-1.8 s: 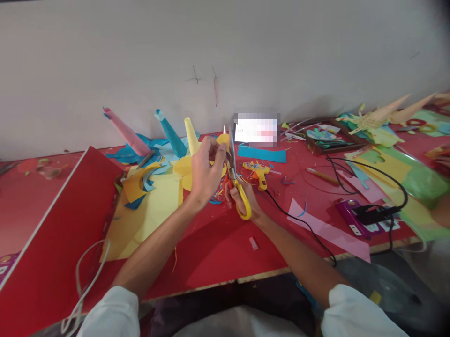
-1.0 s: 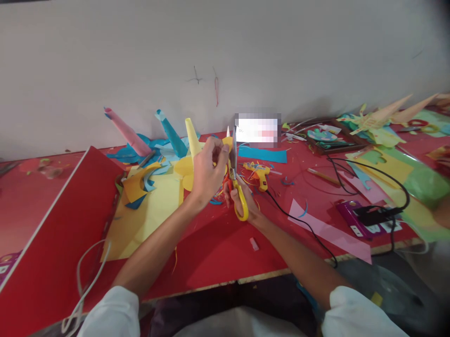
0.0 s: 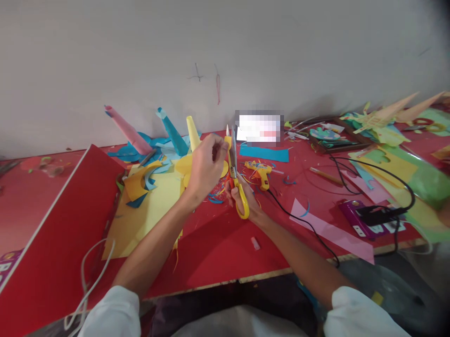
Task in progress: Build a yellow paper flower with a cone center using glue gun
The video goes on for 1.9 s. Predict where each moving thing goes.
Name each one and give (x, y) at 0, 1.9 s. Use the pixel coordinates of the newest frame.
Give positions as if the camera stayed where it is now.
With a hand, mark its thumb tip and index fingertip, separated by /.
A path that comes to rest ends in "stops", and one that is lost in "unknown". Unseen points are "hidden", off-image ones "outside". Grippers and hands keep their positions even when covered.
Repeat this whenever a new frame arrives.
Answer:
small yellow paper piece: (228, 141) (217, 140)
left hand: (225, 144)/(223, 152) (214, 133)/(215, 134)

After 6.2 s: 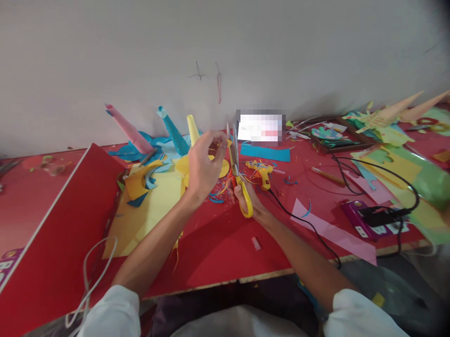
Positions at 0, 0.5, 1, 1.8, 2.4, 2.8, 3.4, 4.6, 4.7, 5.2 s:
left hand: (223, 144)/(228, 143) (224, 145)/(229, 143) (221, 141)/(223, 141) (223, 143)/(220, 142) (227, 138)/(223, 151) (225, 138)/(223, 151) stops

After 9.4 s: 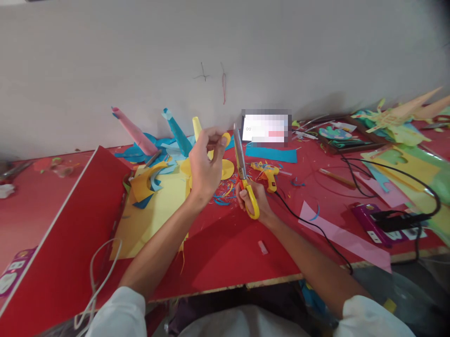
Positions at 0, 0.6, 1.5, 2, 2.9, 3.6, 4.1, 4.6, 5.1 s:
small yellow paper piece: (226, 139) (225, 137) (233, 145) (227, 143) (236, 147) (233, 145) (228, 140) (228, 142) (224, 142)
left hand: (225, 138)/(226, 135) (226, 137)/(224, 139) (237, 144)/(232, 152) (233, 142)/(227, 144) (236, 149)/(233, 151) (231, 146)/(233, 144) (222, 146)/(232, 138) (225, 145)/(230, 140) (224, 140)/(225, 141)
right hand: (239, 189)/(239, 195) (240, 190)/(238, 196) (240, 193)/(231, 190) (240, 190)/(233, 191) stops

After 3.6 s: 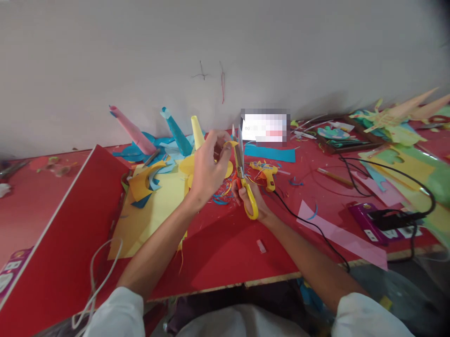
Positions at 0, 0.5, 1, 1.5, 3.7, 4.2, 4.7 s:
small yellow paper piece: (231, 144) (227, 139) (226, 142) (223, 141) (232, 146) (234, 146) (228, 143)
left hand: (229, 146)/(231, 144) (221, 145)/(230, 138) (224, 144)/(229, 139) (222, 139)/(224, 141) (230, 146)/(229, 145) (229, 147)/(231, 148) (219, 146)/(228, 148)

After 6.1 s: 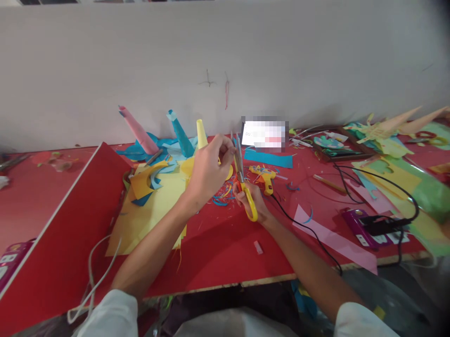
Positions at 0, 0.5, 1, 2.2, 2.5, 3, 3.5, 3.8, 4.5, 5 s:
scissors with yellow and red handles: (242, 181) (241, 181) hidden (241, 180) (241, 180) (242, 181) (203, 210) (169, 221) (168, 228) (168, 228)
small yellow paper piece: (233, 150) (233, 149) (233, 149) (232, 147) (230, 145) (228, 141) (194, 163) (201, 159) (224, 174) (231, 179)
left hand: (230, 151)/(231, 154) (230, 151)/(232, 154) (230, 151)/(232, 152) (225, 147)/(230, 147) (224, 145)/(229, 146) (226, 137)/(225, 140) (199, 162)/(192, 164) (203, 158)/(196, 161) (226, 173)/(220, 178) (231, 179)/(226, 180)

